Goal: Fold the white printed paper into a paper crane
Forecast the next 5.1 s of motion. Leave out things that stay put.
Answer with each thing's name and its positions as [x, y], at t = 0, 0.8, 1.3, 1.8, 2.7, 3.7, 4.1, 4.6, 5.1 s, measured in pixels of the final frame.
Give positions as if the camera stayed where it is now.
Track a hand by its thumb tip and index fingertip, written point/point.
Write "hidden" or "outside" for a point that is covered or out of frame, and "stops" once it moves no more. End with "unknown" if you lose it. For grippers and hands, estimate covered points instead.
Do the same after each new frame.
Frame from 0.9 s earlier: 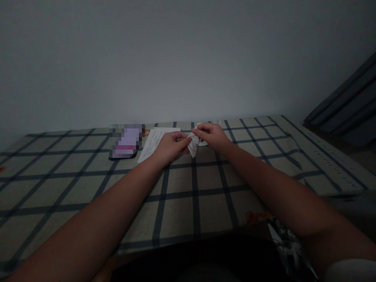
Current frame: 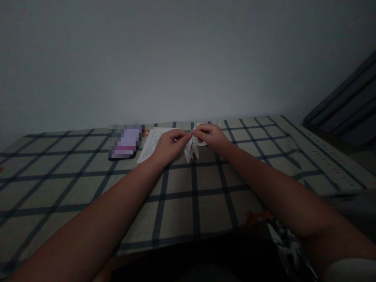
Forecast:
folded white printed paper: [192, 147] [190, 149] [191, 148] [190, 149] [191, 148] [188, 136] [192, 132] [191, 135] [193, 136]
left hand: [192, 136]/[191, 139] [191, 137]/[188, 142] [192, 138]/[189, 143] [192, 137]/[189, 141] [193, 138]/[190, 143] [184, 127]/[187, 128] [191, 132]/[192, 125] [191, 132]/[191, 134] [190, 132]/[189, 123]
right hand: [191, 132]/[195, 138] [192, 133]/[192, 136] [195, 130]/[195, 137] [192, 130]/[193, 137] [194, 129]/[193, 137] [191, 132]/[190, 130] [193, 128]/[197, 130] stops

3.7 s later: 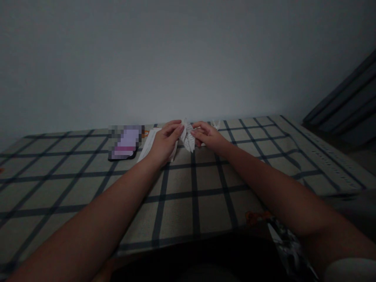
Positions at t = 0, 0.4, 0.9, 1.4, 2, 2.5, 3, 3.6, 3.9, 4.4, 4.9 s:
folded white printed paper: [187, 136] [191, 132] [191, 136] [193, 136] [194, 135] [194, 135] [195, 134] [195, 135] [191, 137] [191, 134] [192, 130]
left hand: [184, 127]/[186, 128] [190, 132]/[192, 126] [191, 132]/[191, 134] [190, 132]/[188, 123] [194, 137]/[192, 126] [194, 138]/[194, 143] [197, 140]/[197, 144] [195, 136]/[194, 139] [189, 134]/[187, 139] [192, 135]/[189, 135] [192, 134]/[191, 141]
right hand: [190, 133]/[190, 131] [193, 128]/[197, 130] [190, 133]/[195, 133] [191, 133]/[194, 132] [191, 131]/[196, 133] [192, 131]/[198, 133] [193, 128]/[201, 132] [192, 130]/[198, 133] [193, 134]/[189, 132] [191, 134]/[190, 125] [190, 134]/[195, 134]

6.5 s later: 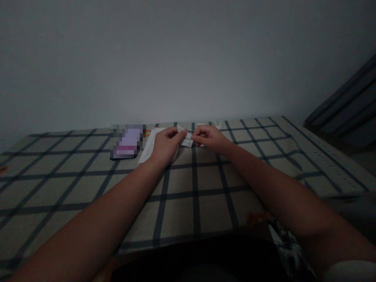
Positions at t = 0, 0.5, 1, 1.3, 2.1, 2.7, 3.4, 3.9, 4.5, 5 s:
folded white printed paper: [186, 136] [186, 135] [190, 130] [192, 129] [190, 135] [185, 127] [190, 127] [191, 134] [192, 129] [190, 132]
left hand: [187, 132]/[186, 137] [169, 118]/[171, 121] [188, 131]/[187, 132] [185, 130]/[185, 130] [187, 135]/[186, 136] [179, 125]/[178, 127] [190, 136]/[185, 132] [189, 137]/[184, 132] [191, 135]/[189, 130] [189, 135]/[187, 134]
right hand: [191, 139]/[195, 140] [192, 136]/[196, 139] [192, 138]/[196, 139] [194, 131]/[193, 127] [193, 134]/[193, 135] [201, 126]/[200, 128] [195, 132]/[197, 124] [192, 138]/[191, 129] [192, 136]/[192, 132] [193, 135]/[193, 131]

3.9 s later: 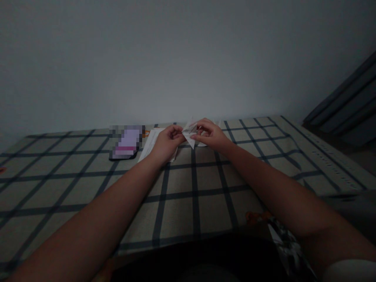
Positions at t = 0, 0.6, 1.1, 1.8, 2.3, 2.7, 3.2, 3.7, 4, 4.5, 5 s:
left hand: [188, 137]/[183, 132] [190, 135]/[188, 130] [188, 135]/[186, 134] [188, 134]/[187, 130] [188, 134]/[186, 134] [189, 134]/[187, 132] [189, 134]/[188, 139] [192, 138]/[191, 137] [192, 135]/[191, 137] [191, 132]/[190, 132] [192, 136]/[190, 136]
right hand: [191, 139]/[191, 129] [192, 136]/[191, 133] [193, 135]/[192, 132] [192, 134]/[193, 136] [192, 135]/[194, 137] [192, 135]/[194, 140] [192, 136]/[193, 141] [192, 142]/[195, 144] [190, 140]/[194, 142] [189, 137]/[193, 141] [190, 138]/[196, 143]

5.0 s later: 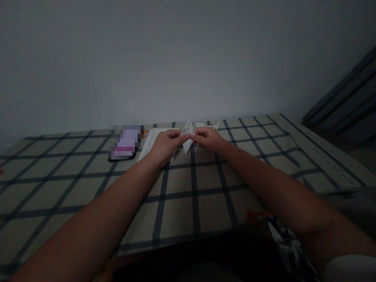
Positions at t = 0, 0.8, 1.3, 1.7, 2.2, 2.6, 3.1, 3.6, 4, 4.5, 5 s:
left hand: [191, 135]/[189, 136] [190, 133]/[185, 139] [189, 134]/[189, 136] [188, 136]/[185, 140] [189, 137]/[187, 140] [189, 137]/[187, 140] [180, 127]/[186, 133] [187, 132]/[188, 136] [190, 134]/[190, 136] stops
right hand: [189, 137]/[195, 142] [190, 132]/[196, 140] [189, 140]/[186, 136] [189, 140]/[186, 138] [189, 136]/[189, 139] [189, 136]/[190, 138] [192, 128]/[193, 131] [189, 139]/[190, 130] [192, 127]/[195, 134] [194, 124]/[198, 136] [192, 128]/[197, 136]

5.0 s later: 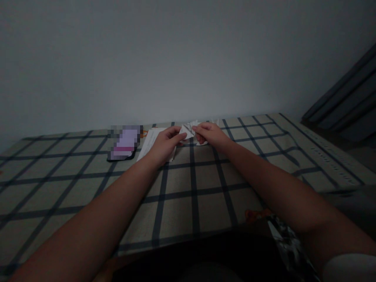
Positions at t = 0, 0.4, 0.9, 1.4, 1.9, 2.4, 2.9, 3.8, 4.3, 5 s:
folded white printed paper: [187, 132] [189, 128] [187, 135] [187, 135] [183, 132] [183, 139] [185, 136] [189, 131] [186, 127] [188, 134]
left hand: [187, 135]/[187, 133] [184, 128]/[182, 121] [182, 136]/[178, 120] [184, 131]/[176, 116] [184, 129]/[185, 134] [188, 135]/[189, 139] [190, 136]/[191, 135] [192, 137]/[190, 126] [189, 133]/[185, 123] [191, 138]/[190, 139]
right hand: [191, 128]/[197, 136] [190, 132]/[192, 132] [199, 128]/[194, 127] [190, 133]/[193, 133] [190, 131]/[194, 132] [188, 136]/[186, 137] [188, 135]/[189, 137] [190, 132]/[191, 133] [190, 128]/[192, 130] [190, 134]/[192, 137]

